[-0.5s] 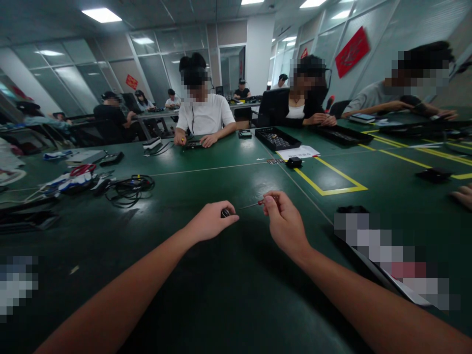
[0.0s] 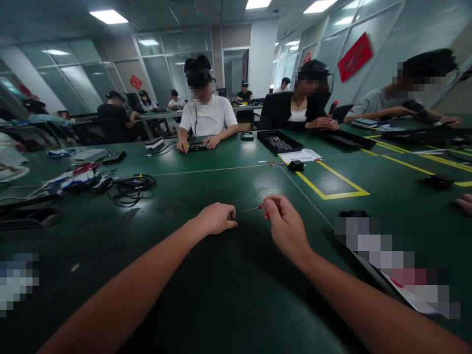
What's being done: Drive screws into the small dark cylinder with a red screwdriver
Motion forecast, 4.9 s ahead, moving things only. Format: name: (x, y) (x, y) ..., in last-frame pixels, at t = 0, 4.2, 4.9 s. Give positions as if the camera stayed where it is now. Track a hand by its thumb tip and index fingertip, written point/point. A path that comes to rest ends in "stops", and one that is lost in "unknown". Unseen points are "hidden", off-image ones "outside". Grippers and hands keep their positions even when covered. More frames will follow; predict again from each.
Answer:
small dark cylinder: (230, 215) (71, 214) (79, 212)
left hand: (236, 225)/(233, 221) (72, 213)/(66, 204) (79, 204)/(74, 200)

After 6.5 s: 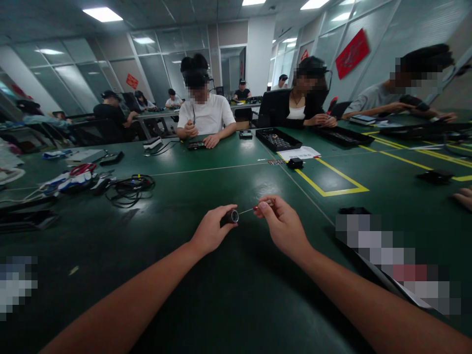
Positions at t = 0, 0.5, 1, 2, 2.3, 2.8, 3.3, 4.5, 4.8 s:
right hand: (261, 202)/(258, 203) (264, 200)/(257, 207) (265, 201)/(259, 198) (265, 198)/(259, 208) (266, 198)/(259, 203) (269, 195)/(265, 201) (268, 195)/(264, 201) (264, 199)/(260, 199) (265, 199)/(259, 203)

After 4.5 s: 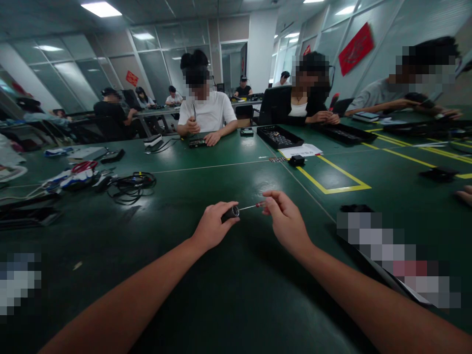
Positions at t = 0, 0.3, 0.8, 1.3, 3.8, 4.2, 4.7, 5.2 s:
small dark cylinder: (231, 212) (232, 214) (232, 211) (230, 214) (64, 216) (67, 217) hidden hidden
left hand: (237, 218)/(239, 205) (239, 221)/(242, 206) (237, 219)/(242, 204) (235, 219)/(238, 207) (60, 207)/(55, 206) (67, 212)/(62, 204) unknown
right hand: (265, 196)/(261, 196) (266, 196)/(261, 200) (273, 191)/(271, 201) (275, 190)/(271, 195) stops

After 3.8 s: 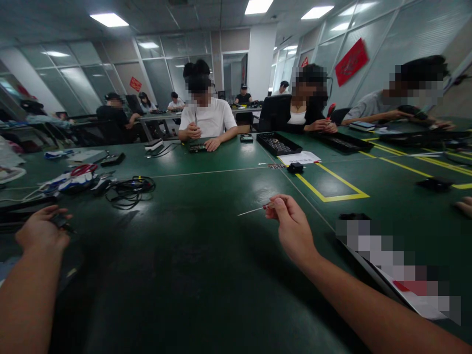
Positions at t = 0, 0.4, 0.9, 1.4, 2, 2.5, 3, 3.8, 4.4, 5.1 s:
small dark cylinder: (60, 220) (63, 221) hidden hidden (68, 220) (67, 219) (131, 216) (219, 212) (232, 219) (230, 215)
small round end cap: hidden hidden hidden hidden hidden hidden hidden (219, 212) (237, 219) (235, 213)
right hand: (275, 197)/(270, 201) (275, 197)/(269, 201) (275, 197)/(269, 201) (274, 197)/(268, 202) (273, 197)/(267, 202) (272, 198)/(266, 202) (269, 199)/(264, 204) (265, 200)/(263, 207) stops

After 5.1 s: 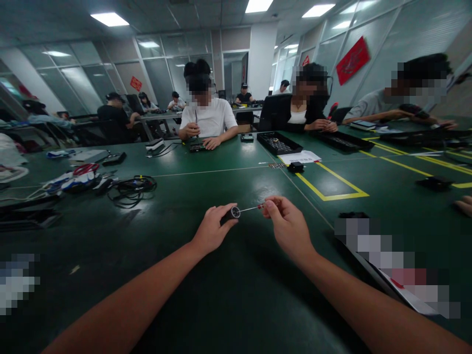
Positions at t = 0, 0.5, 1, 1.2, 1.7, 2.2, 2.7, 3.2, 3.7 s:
red screwdriver: (260, 206) (260, 213) (261, 209) (261, 211) (261, 212) (260, 209) (265, 209) (270, 203) (274, 200)
small dark cylinder: (231, 213) (232, 219) (232, 219) (232, 220) (232, 220) (231, 218) (228, 217) (227, 213) (241, 216)
small round end cap: (235, 211) (238, 218) (238, 218) (239, 219) (239, 219) (237, 217) (239, 216) (248, 218) (249, 218)
left hand: (236, 220)/(238, 205) (238, 225)/(239, 212) (238, 226)/(241, 213) (238, 227)/(241, 212) (238, 226)/(241, 213) (237, 224)/(240, 211) (233, 222)/(236, 208) (232, 218)/(234, 206) (249, 221)/(248, 218)
right hand: (266, 199)/(263, 202) (268, 199)/(260, 209) (267, 198)/(262, 203) (267, 197)/(261, 206) (268, 197)/(263, 207) (265, 199)/(263, 204) (272, 196)/(270, 204) (280, 193)/(275, 199) (287, 191)/(280, 195)

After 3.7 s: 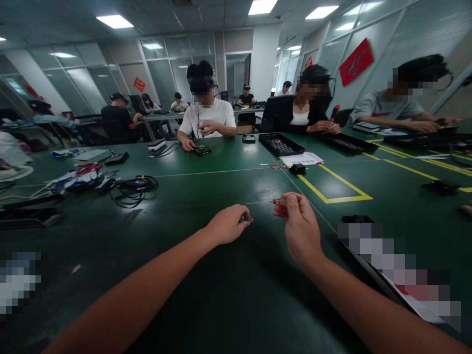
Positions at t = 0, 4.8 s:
red screwdriver: (276, 202) (266, 208)
small dark cylinder: (242, 217) (75, 214)
left hand: (250, 223)/(249, 219) (77, 200)/(72, 204)
right hand: (289, 193)/(282, 197) (275, 197)/(269, 202)

